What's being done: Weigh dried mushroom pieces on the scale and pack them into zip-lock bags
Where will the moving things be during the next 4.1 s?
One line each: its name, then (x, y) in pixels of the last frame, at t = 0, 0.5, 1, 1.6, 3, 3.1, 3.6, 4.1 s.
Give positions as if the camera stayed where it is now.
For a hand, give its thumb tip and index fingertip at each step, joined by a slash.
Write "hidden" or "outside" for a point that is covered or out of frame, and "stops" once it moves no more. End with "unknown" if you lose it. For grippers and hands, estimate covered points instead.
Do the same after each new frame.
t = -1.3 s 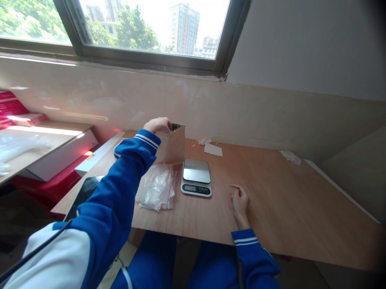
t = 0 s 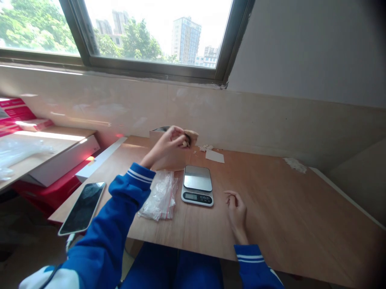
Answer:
handful of dried mushroom pieces: (189, 139) (203, 172) (203, 172) (203, 177) stops
left hand: (187, 138)/(184, 136) (203, 174)/(201, 169) (198, 171)/(198, 167) (184, 143)/(184, 139) (173, 145)/(176, 144) (173, 145)/(176, 144) (172, 148)/(175, 147) (170, 155)/(176, 153)
right hand: (229, 193)/(224, 192) (207, 172)/(206, 171) (213, 173)/(213, 171) (224, 182)/(221, 180) stops

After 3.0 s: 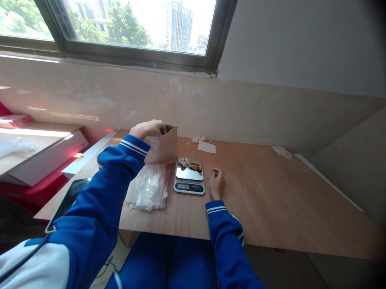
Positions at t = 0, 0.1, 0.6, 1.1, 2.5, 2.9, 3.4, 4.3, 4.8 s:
left hand: (162, 137)/(166, 136) (163, 137)/(166, 136) (161, 140)/(165, 139) (159, 147)/(166, 144) (190, 161)/(189, 164) (191, 161)/(191, 163) (170, 133)/(173, 133) (162, 127)/(162, 125) (164, 185)/(161, 187)

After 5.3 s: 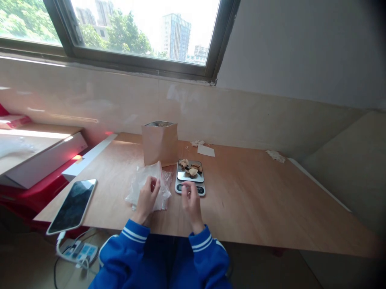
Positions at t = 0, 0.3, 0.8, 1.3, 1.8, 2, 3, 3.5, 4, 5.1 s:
handful of dried mushroom pieces: (189, 166) (189, 166) (189, 166) (189, 166) (189, 166) (189, 166) (188, 166) (177, 158) hidden (166, 177)
pale dried mushroom slices: (193, 171) (193, 171) (193, 172) (193, 174) (194, 168) (188, 168) (167, 181) (168, 183) hidden hidden
clear zip-lock bag: (151, 177) (163, 181) (168, 178) (171, 176) (170, 178) (170, 178) (165, 176) (165, 177) hidden (168, 177)
left hand: (161, 182)/(159, 186) (150, 176)/(149, 183) (166, 163)/(162, 171) (166, 166)/(165, 176) (163, 168)/(167, 169) (163, 168)/(168, 168) (155, 167)/(161, 163) (157, 166)/(161, 160) unknown
right hand: (185, 187)/(182, 185) (181, 181)/(180, 190) (194, 174)/(191, 167) (192, 176)/(192, 170) (189, 168)/(192, 165) (185, 168)/(186, 165) (181, 164)/(182, 161) (175, 151)/(173, 157) (188, 159)/(185, 158) (186, 165)/(186, 159)

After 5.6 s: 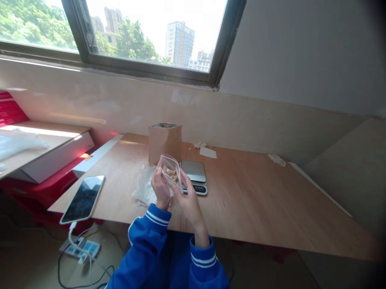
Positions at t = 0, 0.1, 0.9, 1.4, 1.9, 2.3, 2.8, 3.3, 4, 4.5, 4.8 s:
handful of dried mushroom pieces: (171, 174) (171, 179) (175, 183) (184, 188) (185, 194) (186, 198) (186, 198) (188, 199) stops
clear zip-lock bag: (172, 174) (172, 175) (179, 179) (186, 184) (188, 187) (189, 194) (189, 196) (191, 197) stops
right hand: (174, 185)/(180, 168) (180, 183)/(180, 170) (192, 181)/(191, 173) (206, 181)/(195, 177) (211, 184)/(200, 184) (216, 185)/(205, 189) (208, 188)/(205, 190) (214, 191)/(209, 190) (210, 192)/(207, 191) (208, 191)/(205, 191) (205, 192)/(202, 192)

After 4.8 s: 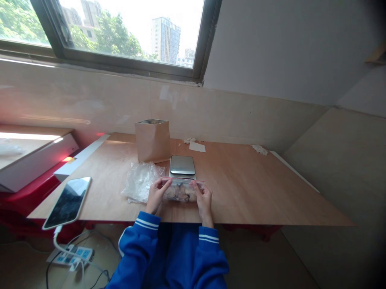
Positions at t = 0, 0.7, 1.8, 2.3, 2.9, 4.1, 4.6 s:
handful of dried mushroom pieces: (180, 193) (179, 193) (178, 195) (178, 197) hidden (215, 171) hidden
clear zip-lock bag: (181, 190) (180, 191) (178, 193) (179, 194) (180, 190) (215, 169) (219, 174)
left hand: (172, 181)/(173, 180) (173, 182)/(173, 181) (174, 184)/(175, 184) (178, 187)/(179, 186) (180, 183)/(179, 183) (158, 137)/(164, 137) (139, 120)/(137, 123)
right hand: (193, 182)/(191, 183) (189, 183)/(187, 183) (185, 185)/(184, 185) (181, 186)/(181, 186) (183, 183)/(183, 183) (233, 158)/(225, 166) (206, 173)/(212, 167)

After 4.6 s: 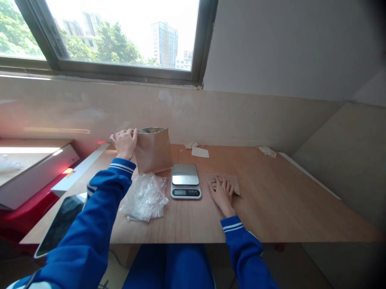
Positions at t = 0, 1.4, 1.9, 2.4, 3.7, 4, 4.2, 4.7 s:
brown paper pouch: (153, 150) (159, 168) (159, 168) (161, 165) stops
clear zip-lock bag: (224, 184) (225, 174) stops
handful of dark and pale mushroom pieces: hidden hidden hidden (160, 176) (185, 170) (182, 172) (180, 174) (183, 173)
left hand: (136, 130)/(134, 132) (152, 172)/(151, 174) (153, 173)/(152, 174) (152, 165)/(152, 166) (152, 160)/(150, 162) (152, 160)/(150, 161) (151, 160)/(150, 162) (151, 163)/(151, 165)

